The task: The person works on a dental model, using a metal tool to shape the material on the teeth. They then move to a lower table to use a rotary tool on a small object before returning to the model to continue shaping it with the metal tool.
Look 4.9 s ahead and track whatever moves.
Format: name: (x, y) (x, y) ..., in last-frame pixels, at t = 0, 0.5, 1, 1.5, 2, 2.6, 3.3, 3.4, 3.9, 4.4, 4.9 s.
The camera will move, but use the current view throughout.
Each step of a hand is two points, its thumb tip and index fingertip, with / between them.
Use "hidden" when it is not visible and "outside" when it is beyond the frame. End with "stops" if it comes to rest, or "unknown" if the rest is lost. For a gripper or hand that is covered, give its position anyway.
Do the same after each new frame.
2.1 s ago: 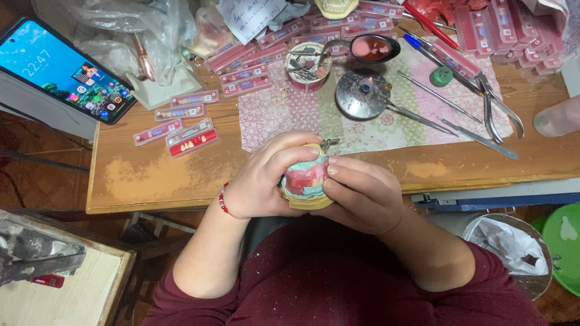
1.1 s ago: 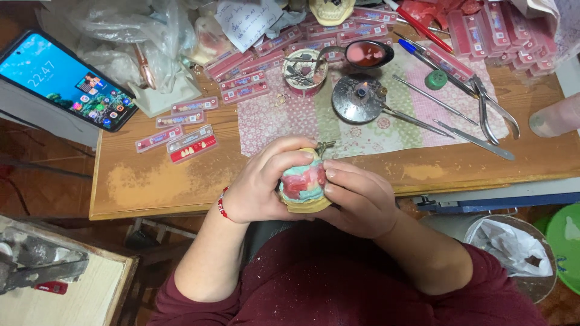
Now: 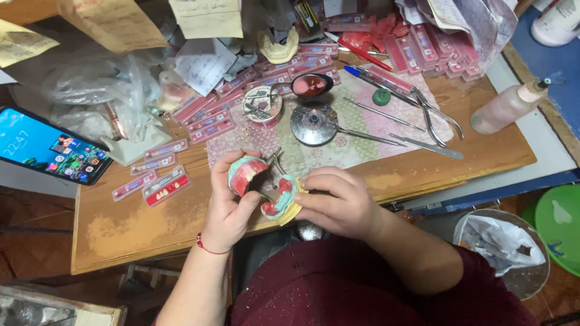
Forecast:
dental model on hinged articulator: (267, 187) (264, 193) (261, 184) (263, 189) (264, 192) (267, 191) (262, 194) (258, 193) stops
metal wax carving tool: (370, 138) (371, 136) (364, 132) (370, 131) (356, 129) (361, 131) (314, 194) (310, 202) (305, 218) (304, 213) (306, 218)
left hand: (262, 197)/(244, 156) (259, 184)/(236, 155) (262, 174)/(247, 150) (257, 180)/(244, 156) (259, 184)/(245, 158) stops
right hand: (297, 217)/(298, 196) (386, 141)/(383, 147) (347, 132)/(348, 129) (358, 123)/(353, 119) (352, 126)/(340, 117) (355, 124)/(342, 119) (275, 192)/(283, 186) (268, 198)/(282, 194) (262, 212)/(273, 202) (259, 205)/(271, 197) (261, 204)/(271, 198)

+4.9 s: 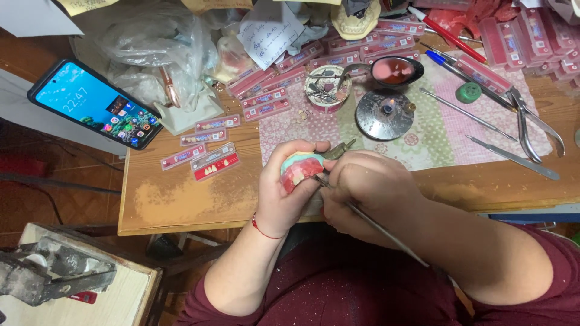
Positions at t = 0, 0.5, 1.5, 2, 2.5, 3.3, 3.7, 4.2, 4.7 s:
metal wax carving tool: (372, 222) (366, 226) (357, 231) (365, 223) (391, 189) (352, 228) (348, 228) (350, 228) (379, 186)
right hand: (324, 200)/(340, 197) (324, 206)/(339, 205) (319, 198)/(333, 209) (316, 193)/(334, 194) (328, 183)/(352, 183) (310, 197)/(331, 201) (310, 197)/(334, 204) (312, 193)/(334, 201) (326, 176)/(345, 180)

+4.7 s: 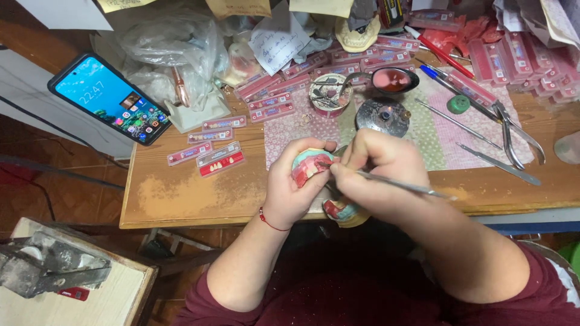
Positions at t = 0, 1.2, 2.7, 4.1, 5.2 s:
dental model on hinged articulator: (326, 185) (322, 182) (319, 166) stops
metal wax carving tool: (385, 181) (362, 185) (454, 144) (447, 141) (447, 141)
left hand: (329, 172)/(323, 146) (324, 170)/(316, 143) (260, 182)/(245, 154) (229, 161)/(229, 161) (241, 310)/(239, 306)
right hand: (335, 171)/(353, 175) (326, 159)/(352, 158) (438, 141)/(440, 134) (232, 214)/(245, 177) (259, 286)/(260, 296)

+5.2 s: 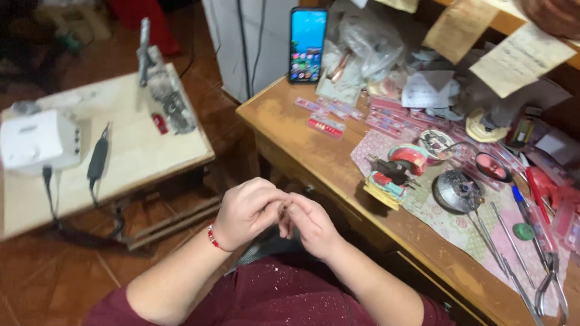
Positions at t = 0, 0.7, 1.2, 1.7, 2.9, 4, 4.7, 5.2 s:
small artificial tooth: hidden (256, 206) hidden hidden hidden (163, 179) (163, 179) (167, 181)
dark rotary handpiece with pink bit: (98, 157) (98, 157) (98, 157) (98, 157) (225, 177) (218, 192) (221, 200) (222, 200)
left hand: (280, 202)/(284, 198) (255, 213)/(254, 200) (183, 150)/(180, 151) (145, 162)/(144, 162) (114, 146)/(115, 145) (167, 183)/(158, 174) (164, 184)/(157, 176) (166, 185)/(162, 180)
right hand: (290, 206)/(280, 215) (259, 206)/(259, 204) (233, 226)/(232, 218) (327, 190)/(331, 180) (200, 150)/(197, 171) (178, 184)/(181, 178) (175, 195)/(191, 192) (179, 195)/(191, 193)

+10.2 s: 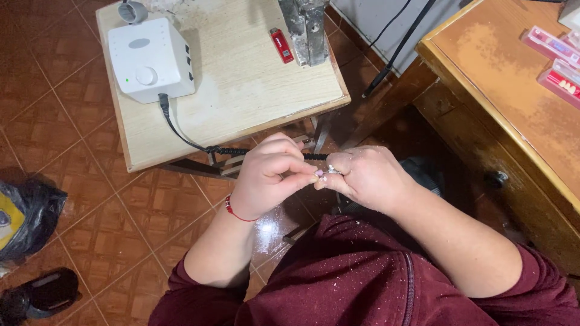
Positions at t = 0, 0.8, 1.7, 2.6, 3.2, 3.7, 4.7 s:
small artificial tooth: (315, 178) (314, 177) (317, 164) (325, 172) (324, 175) (326, 176) (314, 188)
dark rotary handpiece with pink bit: (342, 170) (339, 172) (355, 165) (351, 161) (356, 167) (361, 167) (345, 187)
left hand: (314, 179)/(312, 173) (313, 178)/(312, 171) (316, 170)/(311, 162) (323, 180)/(320, 171) (326, 183)/(313, 174) (328, 177)/(320, 173) (320, 205)/(308, 189)
right hand: (317, 185)/(337, 175) (318, 183)/(325, 183) (327, 170)/(323, 163) (332, 170)/(332, 169) (329, 177)/(327, 179) (331, 176)/(330, 178) (319, 203)/(335, 192)

